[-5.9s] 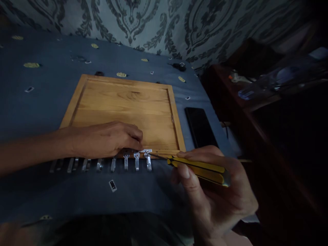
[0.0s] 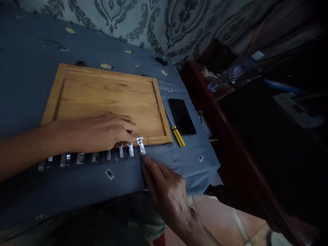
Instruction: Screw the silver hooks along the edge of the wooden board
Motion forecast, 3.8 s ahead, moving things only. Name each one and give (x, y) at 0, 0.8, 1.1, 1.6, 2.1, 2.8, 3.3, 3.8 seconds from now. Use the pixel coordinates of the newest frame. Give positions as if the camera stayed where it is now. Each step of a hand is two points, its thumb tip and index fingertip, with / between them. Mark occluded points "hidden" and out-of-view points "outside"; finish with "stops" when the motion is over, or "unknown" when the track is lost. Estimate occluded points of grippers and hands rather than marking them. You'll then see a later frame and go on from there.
left hand: (120, 134)/(127, 148) (123, 133)/(130, 147) (125, 132)/(132, 147) (122, 136)/(128, 148) (124, 135)/(121, 149) (128, 139)/(125, 148) stops
right hand: (149, 167)/(141, 160) (158, 156)/(153, 155) (155, 152)/(149, 152) (151, 152)/(152, 156) (143, 151)/(139, 151) (144, 145)/(144, 147) (148, 144)/(142, 145) (150, 151)/(146, 149)

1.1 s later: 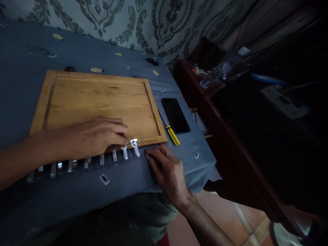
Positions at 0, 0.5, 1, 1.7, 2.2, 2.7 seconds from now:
left hand: (118, 136)/(126, 150) (115, 140)/(122, 151) (117, 138)/(115, 152) (122, 142)/(119, 151) (122, 142)/(121, 153) (123, 142)/(124, 149)
right hand: (150, 153)/(144, 154) (145, 153)/(147, 158) (137, 153)/(132, 154) (138, 146)/(138, 149) (142, 145)/(136, 147) (145, 152)/(140, 151)

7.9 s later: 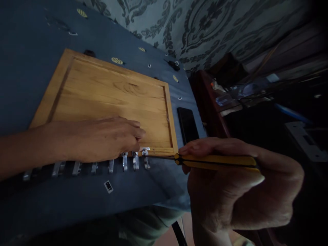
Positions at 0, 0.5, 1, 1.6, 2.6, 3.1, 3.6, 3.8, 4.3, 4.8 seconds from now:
yellow and black screwdriver: (202, 161) (190, 157) (186, 156) (181, 154) (180, 151) (186, 152) (192, 154) (189, 149) stops
left hand: (123, 144)/(131, 159) (128, 145)/(127, 158) (129, 144)/(128, 157) (128, 144)/(127, 158) (136, 149)/(130, 158) unknown
right hand: (218, 167)/(187, 145) (205, 163)/(190, 151) unknown

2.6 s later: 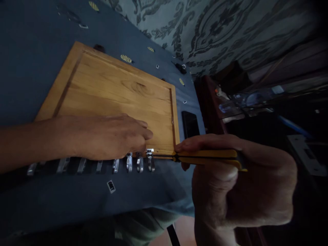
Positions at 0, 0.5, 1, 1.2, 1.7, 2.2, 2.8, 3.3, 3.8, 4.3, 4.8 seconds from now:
yellow and black screwdriver: (199, 158) (203, 159) (206, 160) (205, 156) (207, 157) (206, 155) (206, 160) (205, 168) (205, 169) (209, 168) (179, 181)

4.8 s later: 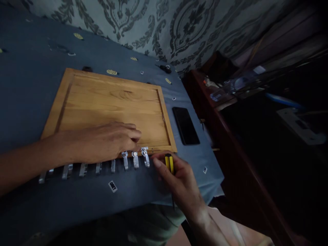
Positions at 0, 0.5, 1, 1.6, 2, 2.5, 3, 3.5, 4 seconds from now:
yellow and black screwdriver: (170, 171) (163, 169) (163, 168) (163, 167) (162, 167) (166, 168) (206, 154) (189, 150) (184, 148)
left hand: (128, 146)/(128, 158) (126, 143)/(132, 156) (128, 145)/(132, 157) (131, 142)/(131, 159) (129, 147)/(136, 158) (126, 145)/(131, 157) (126, 145)/(133, 158) (130, 145)/(139, 157) (131, 146)/(138, 156)
right hand: (152, 155)/(153, 161) (143, 157)/(147, 174) (143, 158)/(146, 174) (144, 158)/(146, 174) (143, 159)/(147, 175) (147, 156)/(148, 167) (229, 146)/(194, 146) (205, 146)/(183, 146) (178, 141)/(173, 145)

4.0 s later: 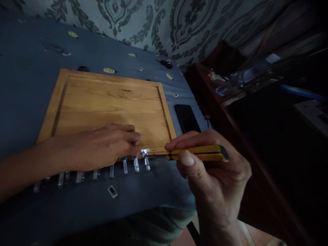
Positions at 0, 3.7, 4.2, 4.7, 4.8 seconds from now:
yellow and black screwdriver: (187, 154) hidden (173, 158) (176, 160) (173, 161)
left hand: (130, 149)/(138, 159) (129, 151)/(132, 162) (124, 149)/(126, 163) (129, 150)/(129, 162) (130, 151)/(131, 161)

